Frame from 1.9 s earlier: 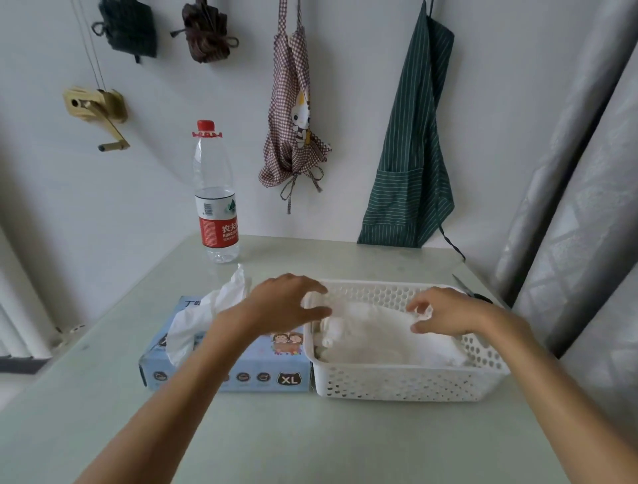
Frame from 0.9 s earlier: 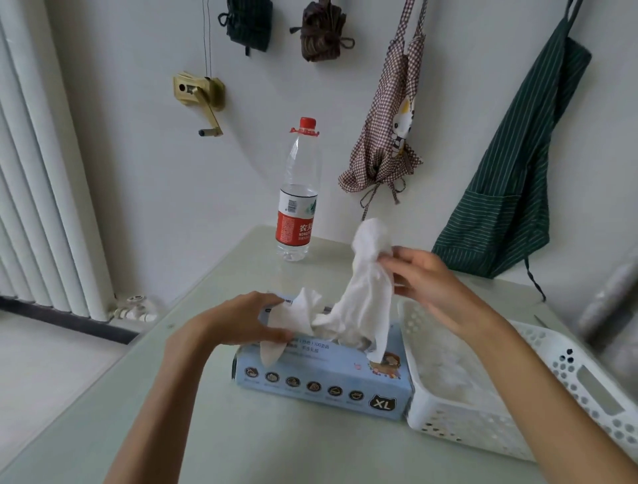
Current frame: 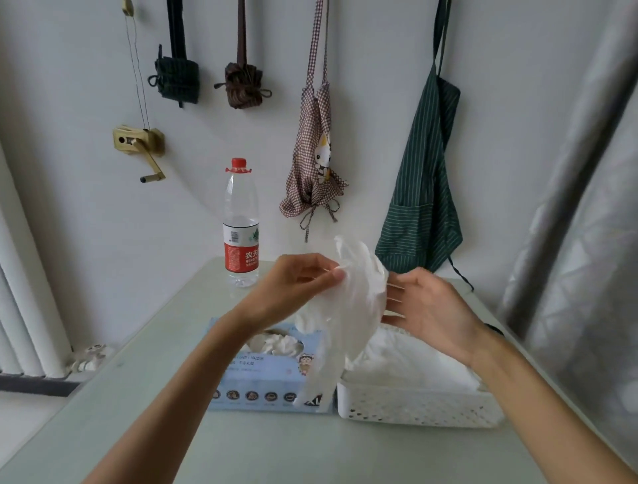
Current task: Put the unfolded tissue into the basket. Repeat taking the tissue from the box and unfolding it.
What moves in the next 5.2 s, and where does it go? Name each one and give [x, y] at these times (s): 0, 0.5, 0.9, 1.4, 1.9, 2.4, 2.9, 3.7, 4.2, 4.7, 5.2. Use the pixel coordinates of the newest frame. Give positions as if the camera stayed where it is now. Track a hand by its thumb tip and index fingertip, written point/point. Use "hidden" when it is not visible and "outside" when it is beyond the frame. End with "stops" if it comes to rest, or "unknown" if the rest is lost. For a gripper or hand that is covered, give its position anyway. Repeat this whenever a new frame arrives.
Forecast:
white disposable glove (tissue): [344, 304] [416, 290] [406, 297] [427, 302] [347, 272] [405, 349] [404, 362] stops
white disposable glove (tissue): [226, 339] [226, 339] [226, 339] [226, 339] [226, 339] [226, 339] [226, 339] [226, 339] [228, 336] [230, 332] [275, 292]
left hand: [342, 273]/[346, 277] [386, 279]/[386, 282] [366, 251]/[371, 250] [376, 282]/[379, 275] [303, 231]/[312, 224] [372, 311]/[375, 311] [380, 325]/[383, 311] [392, 381]/[389, 331] [289, 319]/[297, 307] [231, 339]/[233, 330] [243, 343]/[238, 308]
right hand: [389, 272]/[361, 283] [421, 229]/[421, 247] [428, 276]/[440, 275] [460, 230]/[458, 247] [401, 237]/[407, 262] [456, 324]/[456, 322] [461, 335]/[460, 317] [436, 391]/[428, 344] [382, 383]/[383, 384] [230, 333]/[235, 311] [289, 272]/[286, 280]

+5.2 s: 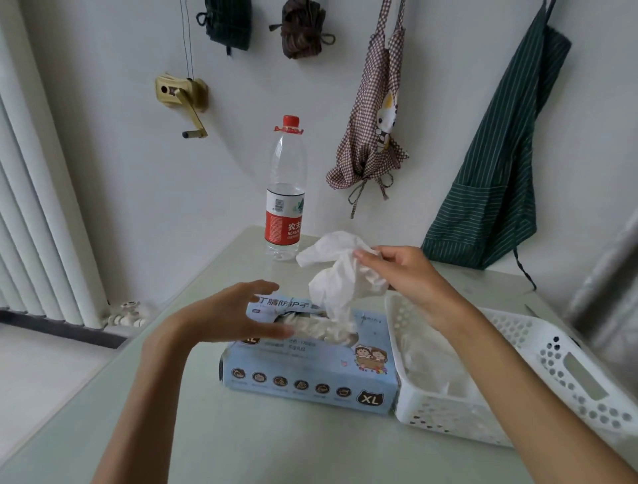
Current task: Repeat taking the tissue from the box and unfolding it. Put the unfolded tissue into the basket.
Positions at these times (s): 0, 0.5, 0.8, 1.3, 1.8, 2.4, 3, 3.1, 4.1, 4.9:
white disposable glove (tissue): [337, 271] [423, 310] [438, 297] [527, 324] [464, 293] [473, 310] [498, 301] [512, 302] [504, 282] [482, 358]
left hand: [299, 327]/[287, 285] [413, 291]/[389, 271] [407, 262]/[412, 281] [513, 290]/[477, 284] [437, 247]/[437, 251] [432, 261]/[428, 257] [437, 271]/[462, 283] [453, 258]/[475, 284] [416, 243]/[415, 242] [438, 301]/[435, 296]
right hand: [354, 250]/[348, 260] [409, 260]/[413, 282] [468, 306]/[466, 286] [505, 270]/[546, 305] [546, 315]/[531, 308] [525, 304]/[519, 290] [558, 249]/[538, 244] [567, 232]/[550, 234] [587, 245]/[571, 241] [548, 335]/[542, 331]

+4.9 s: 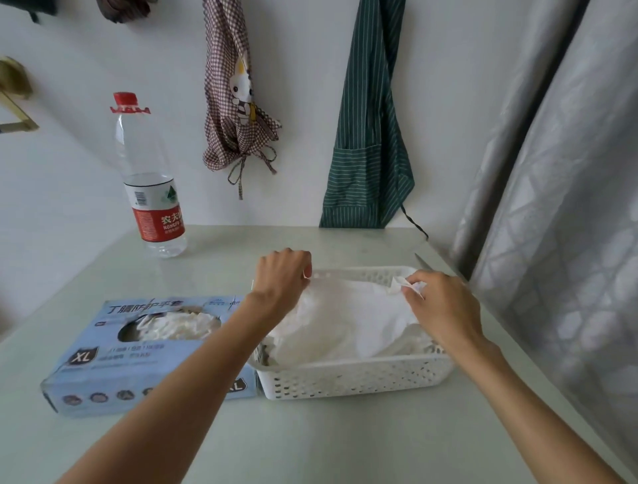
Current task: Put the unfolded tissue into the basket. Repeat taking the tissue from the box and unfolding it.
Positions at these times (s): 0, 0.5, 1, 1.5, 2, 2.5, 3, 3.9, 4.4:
white disposable glove (tissue): [344, 317] [340, 330] stops
white disposable glove (tissue): hidden hidden hidden hidden [167, 327] [156, 309] [171, 293] [189, 326] [208, 325]
white disposable glove (tissue): hidden hidden hidden hidden hidden hidden hidden [100, 313] [84, 310]
left hand: [311, 270]/[309, 265] [340, 303]/[334, 281] [320, 361]/[320, 310] [325, 345]/[313, 296] [131, 354]/[141, 296] [130, 356]/[140, 298] [170, 328]/[172, 278] [137, 294]/[133, 293] [118, 281]/[110, 297]
right hand: [405, 281]/[403, 278] [378, 296]/[366, 291] [362, 354]/[353, 307] [390, 349]/[374, 320] [192, 303]/[180, 297] [176, 285]/[177, 293] [192, 267]/[189, 272] [189, 303]/[195, 298] [168, 288]/[168, 289]

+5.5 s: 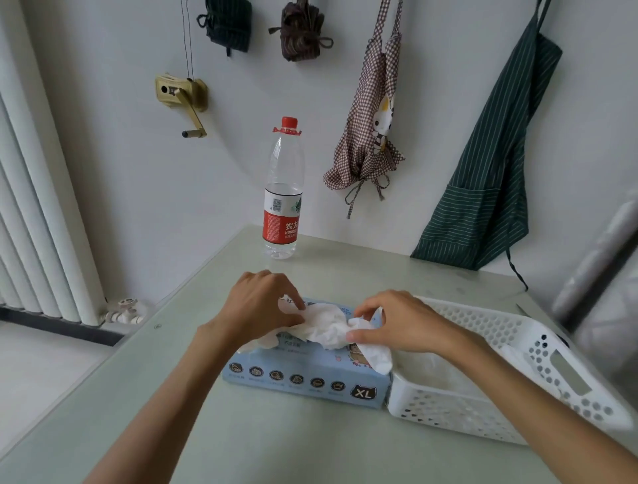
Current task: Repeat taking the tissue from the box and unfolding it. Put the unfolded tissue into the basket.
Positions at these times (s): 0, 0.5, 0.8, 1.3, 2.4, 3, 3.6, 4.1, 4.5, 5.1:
white disposable glove (tissue): [349, 334] [373, 287] [392, 305] [362, 300] [527, 288] [529, 304] [492, 261] [473, 347] [476, 358] [479, 365]
white disposable glove (tissue): [279, 327] [264, 338] [274, 318] stops
left hand: [307, 313]/[308, 301] [302, 316]/[309, 313] [318, 284]/[319, 267] [352, 275]/[356, 271] [457, 287]/[452, 296] [502, 267]/[493, 284] [419, 213]/[414, 215] [444, 297]/[439, 299] [453, 322]/[453, 312] [444, 390]/[451, 334]
right hand: [343, 338]/[350, 322] [391, 256]/[395, 266] [383, 256]/[392, 273] [388, 307]/[383, 288] [555, 237]/[535, 248] [571, 225]/[542, 235] [528, 211]/[522, 228] [526, 322]/[518, 331] [524, 331]/[526, 325] [490, 400]/[471, 347]

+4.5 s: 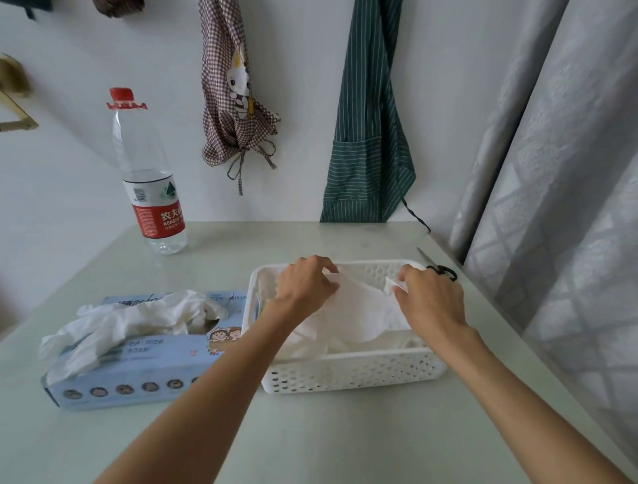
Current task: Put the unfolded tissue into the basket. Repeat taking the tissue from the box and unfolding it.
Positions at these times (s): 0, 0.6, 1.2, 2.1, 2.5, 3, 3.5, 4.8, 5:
white disposable glove (tissue): [125, 323] [125, 323] [125, 323] [126, 321] [135, 306] [127, 297] [143, 275] [236, 259] [304, 250]
left hand: [335, 282]/[336, 272] [330, 352]/[337, 294] [296, 339]/[298, 304] [99, 330]/[101, 314] [113, 285]/[121, 246] [123, 265]/[139, 265] [130, 278]/[158, 265] [184, 241]/[197, 240] [248, 232]/[257, 228]
right hand: [396, 276]/[400, 269] [374, 350]/[362, 302] [394, 343]/[375, 301] [179, 298]/[177, 285] [187, 277]/[180, 275] [185, 276]/[184, 272] [205, 223]/[197, 225] [310, 167]/[304, 185] [379, 148]/[379, 168]

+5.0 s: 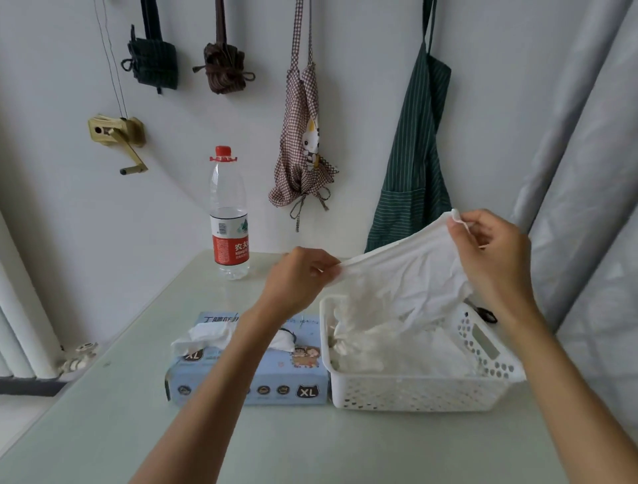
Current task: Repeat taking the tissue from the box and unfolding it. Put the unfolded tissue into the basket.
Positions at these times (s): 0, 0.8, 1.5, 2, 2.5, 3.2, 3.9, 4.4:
white disposable glove (tissue): [399, 284] [405, 343] [405, 350] stops
white disposable glove (tissue): [214, 337] [214, 337] [214, 337] [214, 337] [214, 337] [258, 312] [280, 330] [271, 322]
left hand: [337, 267]/[341, 264] [358, 303]/[361, 303] [397, 368]/[385, 325] [386, 373]/[377, 321] [245, 319]/[248, 305] [237, 290]/[233, 309] [279, 299]/[268, 309] [258, 295]/[259, 307]
right hand: [451, 211]/[448, 225] [451, 308]/[456, 311] [422, 372]/[415, 336] [428, 375]/[419, 338] [312, 332]/[307, 321] [286, 291]/[281, 305] [286, 283]/[285, 308] [317, 313]/[310, 314]

